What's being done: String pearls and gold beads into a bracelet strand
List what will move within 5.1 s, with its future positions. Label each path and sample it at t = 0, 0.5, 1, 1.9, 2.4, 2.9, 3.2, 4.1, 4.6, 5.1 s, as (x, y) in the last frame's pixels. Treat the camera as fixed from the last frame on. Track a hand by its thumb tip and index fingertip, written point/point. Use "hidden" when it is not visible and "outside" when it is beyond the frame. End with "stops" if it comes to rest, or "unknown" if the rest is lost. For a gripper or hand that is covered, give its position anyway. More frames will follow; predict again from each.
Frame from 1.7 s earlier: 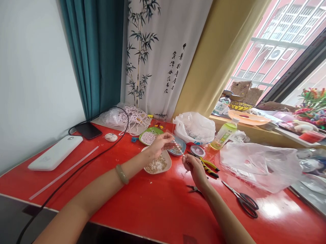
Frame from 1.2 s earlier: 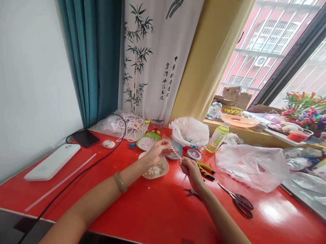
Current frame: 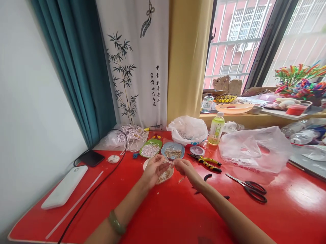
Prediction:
pearl and gold bead strand: (174, 165) (176, 180) (176, 182) (174, 183) (175, 183) (174, 183) (176, 185) (178, 190) (179, 186) (179, 186)
left hand: (164, 157)/(161, 159) (162, 159)/(159, 160) (164, 161)/(161, 163) (166, 162)/(164, 165) (167, 163)/(165, 166) (166, 162)/(165, 165) (166, 162)/(165, 165) (175, 172)/(175, 174) (150, 149)/(151, 148) (151, 149)/(151, 148)
right hand: (176, 164)/(174, 168) (172, 166)/(170, 170) (174, 168)/(173, 173) (169, 167)/(170, 175) (172, 169)/(171, 175) (172, 169)/(176, 175) (173, 166)/(175, 176) (172, 162)/(173, 166) (173, 158)/(174, 161) (173, 158)/(174, 162)

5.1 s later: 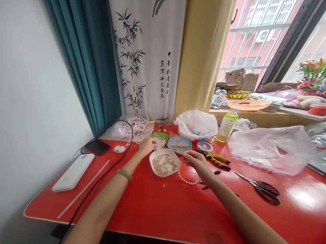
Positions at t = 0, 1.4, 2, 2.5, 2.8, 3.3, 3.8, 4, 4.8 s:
pearl and gold bead strand: (188, 182) (184, 183) (184, 184) (187, 187) stops
left hand: (158, 143)/(158, 142) (172, 155)/(171, 152) (172, 155)/(171, 152) (174, 158)/(172, 156) (173, 158)/(172, 156) (174, 158)/(173, 157) (174, 159)/(174, 159) (175, 160)/(175, 161) (162, 171)/(163, 170)
right hand: (184, 154)/(183, 158) (178, 162)/(180, 166) (178, 163)/(179, 167) (179, 165)/(180, 166) (180, 166)/(180, 167) (176, 163)/(179, 167) (177, 161)/(175, 163) (175, 164)/(175, 166) (178, 160)/(179, 164)

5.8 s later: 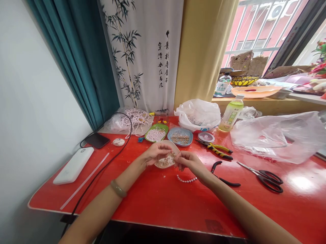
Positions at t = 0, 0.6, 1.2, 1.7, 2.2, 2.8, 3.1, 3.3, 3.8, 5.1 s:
pearl and gold bead strand: (186, 181) (186, 182) (185, 181) (187, 181) (192, 174) (192, 169) (187, 163) (186, 160) stops
small clear packet of gold beads: (180, 137) (180, 137) (180, 137) (180, 137) (180, 137) (181, 136) (175, 123) (170, 118) (161, 119) (163, 122)
blue dish of gold beads: (180, 137) (180, 137) (180, 137) (180, 137) (180, 137) (180, 137) (180, 137) (180, 137) (180, 137) (184, 143)
left hand: (172, 152)/(171, 149) (173, 154)/(172, 150) (174, 153)/(173, 153) (169, 145)/(168, 145) (168, 136)/(169, 135) (175, 129)/(174, 123) (172, 121)/(172, 115) (167, 117)/(165, 113) (155, 118)/(153, 115) (166, 141)/(166, 145)
right hand: (176, 159)/(177, 163) (175, 159)/(176, 163) (174, 157)/(174, 159) (178, 154)/(180, 158) (190, 143)/(191, 149) (192, 143)/(193, 148) (194, 144)/(195, 150) (193, 145)/(195, 150) (193, 144)/(195, 150) (192, 154)/(193, 158)

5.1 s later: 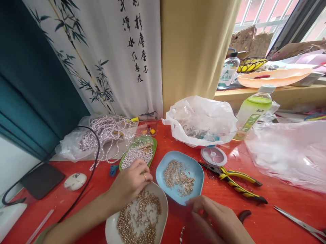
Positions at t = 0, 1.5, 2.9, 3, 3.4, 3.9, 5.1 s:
pearl and gold bead strand: (182, 235) hidden hidden hidden hidden hidden outside
blue dish of gold beads: (180, 178) hidden (180, 189) stops
left hand: (148, 178)/(150, 183) (161, 196)/(190, 199) (169, 193)/(169, 202) (171, 181)/(175, 188) (170, 166)/(172, 171) (174, 168)/(172, 174) (159, 203)/(158, 189)

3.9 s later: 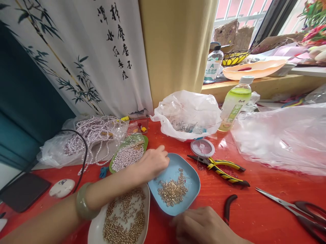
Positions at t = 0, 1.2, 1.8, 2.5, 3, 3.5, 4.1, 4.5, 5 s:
left hand: (165, 163)/(163, 169) (144, 198)/(145, 184) (144, 199)/(148, 193) (146, 204)/(150, 196) (153, 211)/(154, 204) (162, 237)/(165, 219) outside outside/(168, 234) (161, 242)/(168, 229)
right hand: (180, 230)/(179, 243) (160, 215)/(164, 222) (149, 236)/outside (150, 228)/(157, 234) (150, 226)/(155, 226) (156, 224)/(157, 212) (185, 209)/(180, 198) (171, 214)/(162, 205) (180, 210)/(174, 201)

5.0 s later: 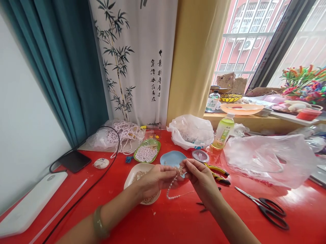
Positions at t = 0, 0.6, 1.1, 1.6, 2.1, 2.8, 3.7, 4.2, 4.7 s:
pearl and gold bead strand: (169, 194) (166, 192) (173, 187) (184, 194) (181, 197) (177, 201) (178, 204) (178, 204) (178, 208)
left hand: (178, 173)/(179, 175) (178, 177)/(180, 176) (180, 184)/(183, 182) unknown
right hand: (186, 162)/(183, 162) (192, 159)/(189, 158) (198, 155)/(196, 155) (194, 158)/(194, 159) (190, 159)/(189, 160) (184, 162)/(183, 166) (183, 163)/(183, 167) (183, 164)/(183, 169) (179, 171)/(181, 179)

